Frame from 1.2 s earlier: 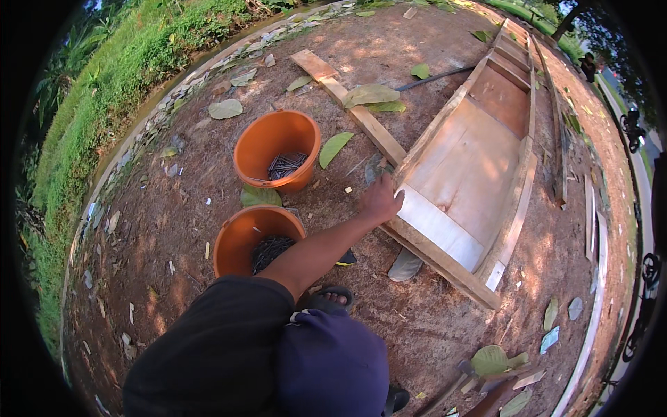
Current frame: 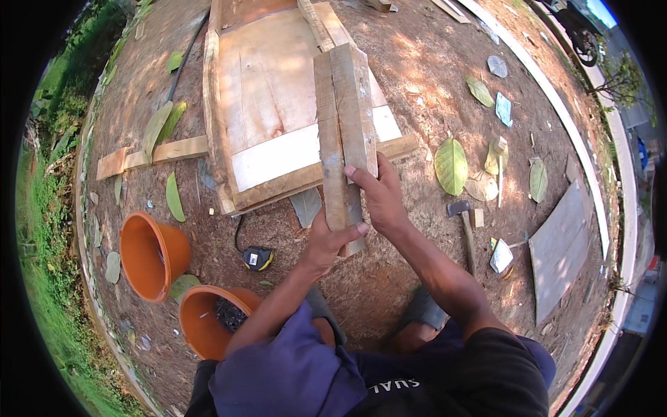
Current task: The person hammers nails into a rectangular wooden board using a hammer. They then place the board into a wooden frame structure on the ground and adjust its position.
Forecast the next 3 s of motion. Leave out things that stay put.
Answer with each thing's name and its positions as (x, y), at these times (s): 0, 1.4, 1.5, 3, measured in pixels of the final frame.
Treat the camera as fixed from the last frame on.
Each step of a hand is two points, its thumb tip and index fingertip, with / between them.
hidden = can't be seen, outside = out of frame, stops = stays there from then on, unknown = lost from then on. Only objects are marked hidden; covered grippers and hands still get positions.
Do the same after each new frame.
pair of short wooden battens: (345, 141) (364, 160) (365, 156) (442, 122)
left hand: (364, 225)/(353, 198) (337, 221)/(341, 219) (335, 221)/(339, 221) (296, 295)/(337, 287)
right hand: (349, 168)/(350, 153) (357, 181)/(353, 175) (368, 174)/(363, 168) (439, 227)/(428, 206)

